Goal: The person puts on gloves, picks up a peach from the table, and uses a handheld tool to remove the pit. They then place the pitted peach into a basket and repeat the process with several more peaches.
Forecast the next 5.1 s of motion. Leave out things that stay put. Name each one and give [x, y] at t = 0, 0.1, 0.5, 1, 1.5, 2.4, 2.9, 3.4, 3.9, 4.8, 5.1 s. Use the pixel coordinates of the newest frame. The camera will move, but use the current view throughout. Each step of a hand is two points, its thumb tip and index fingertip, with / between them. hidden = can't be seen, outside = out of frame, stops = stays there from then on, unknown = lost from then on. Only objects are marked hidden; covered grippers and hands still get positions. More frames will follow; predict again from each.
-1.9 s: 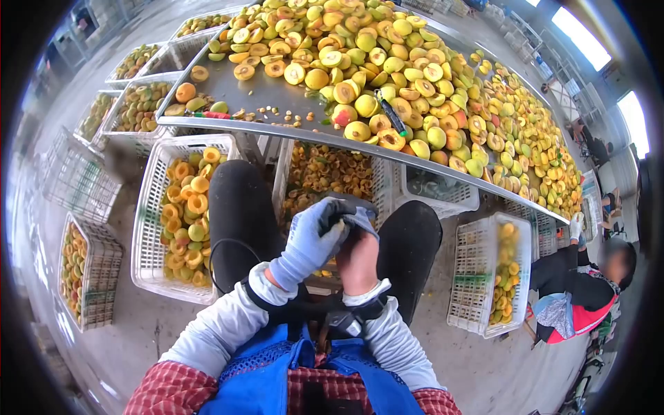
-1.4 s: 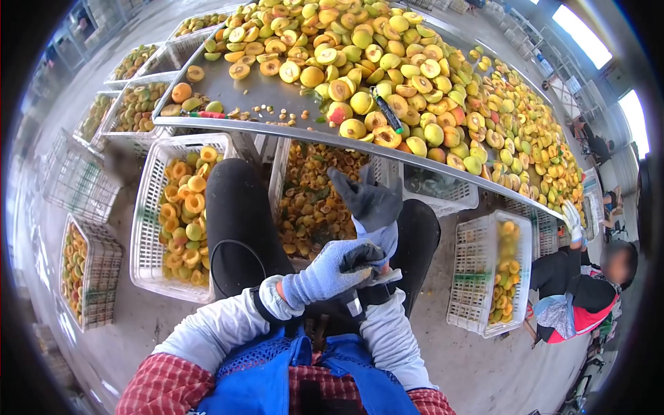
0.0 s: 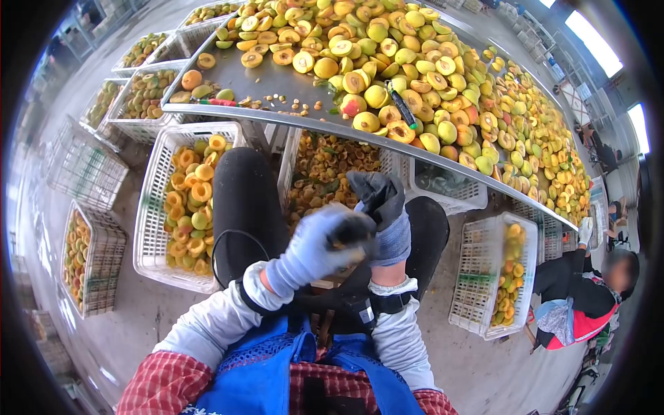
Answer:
left hand: [359, 251]/[364, 221] [376, 268]/[378, 232] [377, 254]/[383, 240] [385, 270]/[392, 260] [371, 245]/[373, 215] [378, 289]/[386, 268] [352, 273]/[361, 253] [352, 261]/[349, 219] [382, 306]/[392, 276] [259, 99]/[284, 100] [279, 85]/[288, 87]
right hand: [381, 196]/[373, 170] [390, 188]/[381, 164] [405, 182]/[390, 163] [411, 181]/[392, 166] [421, 177]/[373, 161] [432, 170]/[365, 132] [354, 153]/[334, 159] [414, 135]/[391, 128] [381, 137]/[390, 137] [266, 260]/[258, 224] [263, 264]/[261, 237]

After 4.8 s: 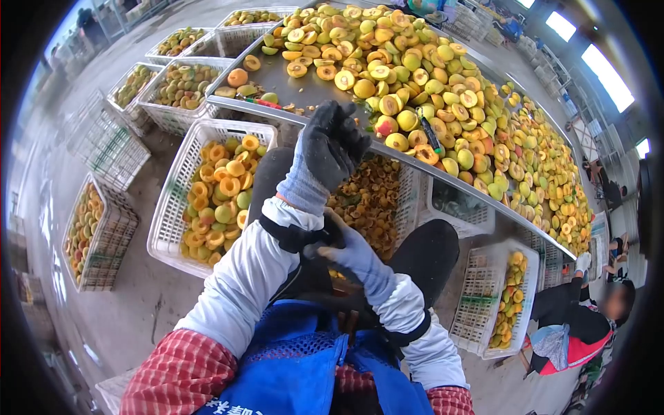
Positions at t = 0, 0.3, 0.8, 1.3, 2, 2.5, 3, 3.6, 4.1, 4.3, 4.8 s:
pitting tool with black and green handle: [431, 134] [431, 134] [431, 134] [428, 127] [465, 85] [461, 86] [413, 97] [480, 155] [407, 208] [397, 205] [398, 216]
yellow peach half: hidden hidden hidden hidden hidden hidden hidden [343, 82] [385, 129] [398, 160] [388, 185]
left hand: [330, 105]/[351, 111] [343, 97]/[348, 100] [366, 117]/[373, 123] [376, 106]/[386, 117] [409, 35]/[403, 26] [408, 44]/[399, 43] [386, 77]/[385, 73] [340, 82]/[333, 80] [394, 128]/[387, 122] [404, 147]/[400, 160] [389, 172]/[388, 177]
right hand: [319, 242]/[313, 211] [311, 249]/[309, 225] [307, 257]/[305, 244] [419, 143]/[426, 138] [469, 82]/[472, 71] [457, 78]/[458, 70] [418, 92]/[418, 84] [479, 123]/[468, 127] [438, 188]/[413, 186] [429, 187]/[406, 189] [396, 201]/[403, 191]

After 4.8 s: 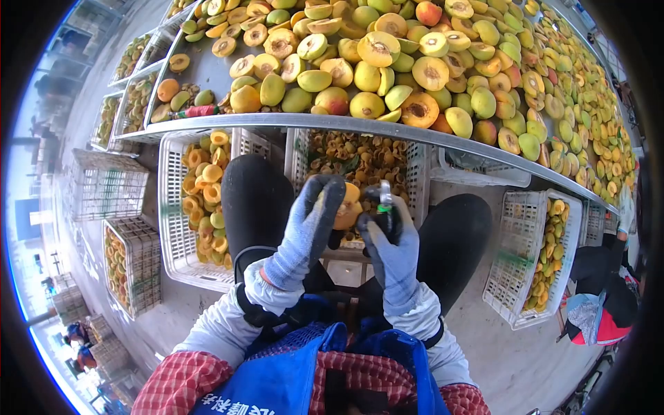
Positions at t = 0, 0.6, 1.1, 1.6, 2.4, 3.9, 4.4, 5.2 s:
pitting tool with black and green handle: [386, 215] [340, 252] [350, 256] [345, 262] [346, 262] [336, 270] [341, 268] [345, 259]
yellow peach half: [343, 205] [341, 219] [326, 227] [332, 236] [341, 235] [335, 236] [336, 246] [338, 240]
left hand: [338, 188]/[344, 187] [335, 218]/[345, 204] [343, 231]/[343, 216] [326, 221]/[336, 210] [330, 226]/[340, 211] [322, 221]/[332, 211] [329, 239]/[333, 218] [333, 230]/[339, 211]
right hand: [360, 226]/[373, 203] [335, 255]/[342, 236] [349, 263]/[354, 247] [345, 269]/[352, 253] [348, 265]/[352, 252] [346, 270]/[351, 256] [341, 269]/[345, 253] [345, 261]/[348, 242]

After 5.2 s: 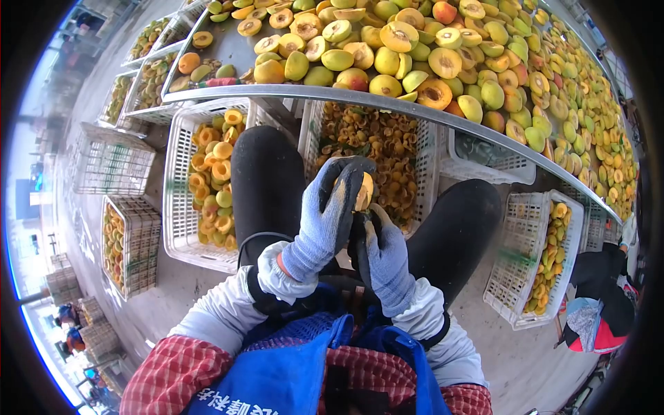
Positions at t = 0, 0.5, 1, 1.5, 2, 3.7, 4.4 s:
pitting tool with black and green handle: [361, 223] [365, 231] [370, 229] [365, 223] [369, 227] [392, 243] [379, 200]
yellow peach half: [361, 191] [364, 198] [366, 200] [365, 191] [372, 194] [263, 175] hidden
orange-yellow peach half: [270, 72] [270, 72] [270, 72] [270, 72] [270, 72] [270, 72] [270, 56]
left hand: [358, 179]/[363, 163] [367, 189]/[373, 179] [371, 184]/[378, 176] [355, 179]/[361, 162] [373, 182]/[375, 171] [261, 164]/[264, 148] [282, 68]/[265, 57]
right hand: [362, 224]/[364, 207] [364, 231]/[360, 220] [368, 224]/[362, 228] [367, 222]/[370, 208] [369, 221]/[356, 213] [406, 220]/[393, 242] [384, 185]/[359, 206]

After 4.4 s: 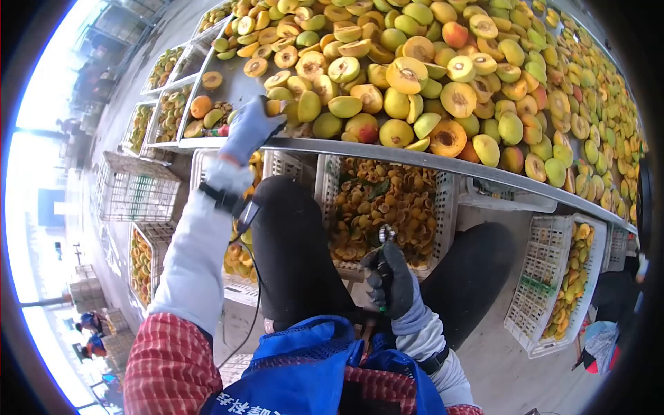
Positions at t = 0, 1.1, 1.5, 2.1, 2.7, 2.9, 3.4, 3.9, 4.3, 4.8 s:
pitting tool with black and green handle: [386, 261] [369, 282] [364, 289] [365, 295] [367, 308] [367, 311] [373, 303] [400, 270] [387, 246] [378, 274]
orange-yellow peach half: [275, 108] [363, 267] [365, 274] [366, 275] [374, 281] [373, 282] [217, 209] hidden hidden hidden
yellow-green peach half: [309, 106] [309, 106] [309, 106] [309, 106] [309, 106] [309, 106] [309, 106] [324, 110] [363, 224] [350, 255]
left hand: [288, 120]/[271, 107] [353, 256]/[357, 235] [362, 259]/[366, 248] [362, 263]/[363, 249] [375, 265]/[384, 259] [365, 257]/[380, 261] [224, 199]/[211, 190] [323, 128]/[315, 104] [347, 248]/[360, 218] [346, 248]/[354, 240]
right hand: [391, 247]/[367, 267] [367, 280]/[351, 279] [359, 292]/[348, 296] [361, 291]/[351, 299] [375, 292]/[355, 318] [377, 294]/[361, 322] [384, 291]/[360, 306] [409, 256]/[380, 272] [390, 232]/[375, 243] [372, 276]/[372, 270]

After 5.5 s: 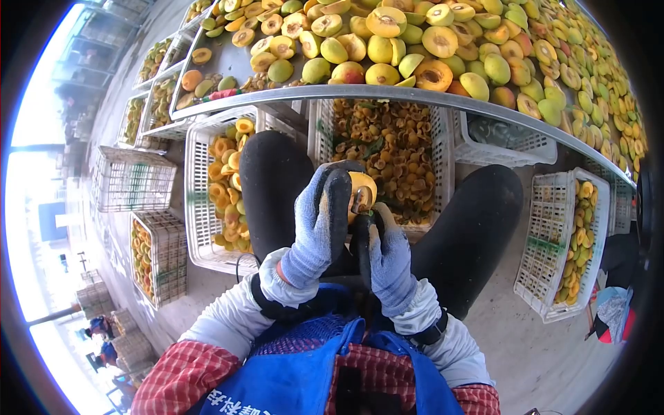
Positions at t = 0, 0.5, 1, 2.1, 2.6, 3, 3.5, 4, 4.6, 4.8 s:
pitting tool with black and green handle: [362, 225] [369, 232] [364, 240] [386, 212] [374, 201] [387, 181] [353, 212] [358, 236] [358, 248] [360, 234]
yellow-green peach half: [359, 194] [370, 201] [364, 207] [258, 185] hidden hidden hidden hidden hidden hidden
yellow-green peach half: [280, 71] [280, 71] [280, 71] [280, 71] [260, 57] [332, 111] [349, 180] [364, 207] [341, 202] [230, 169]
left hand: [345, 179]/[354, 170] [365, 192]/[368, 178] [354, 180]/[373, 192] [242, 171]/[253, 164] [287, 71]/[267, 67] [327, 115]/[328, 89] [329, 162]/[349, 155] [361, 189]/[372, 184] [326, 185]/[340, 183] [225, 157]/[229, 150]
right hand: [364, 228]/[370, 205] [373, 220]/[352, 249] [378, 222]/[360, 254] [369, 219]/[371, 207] [364, 195]/[360, 199] [389, 164]/[353, 186] [354, 210]/[362, 204] [364, 229]/[341, 256] [372, 221]/[364, 260] [371, 210]/[357, 238]

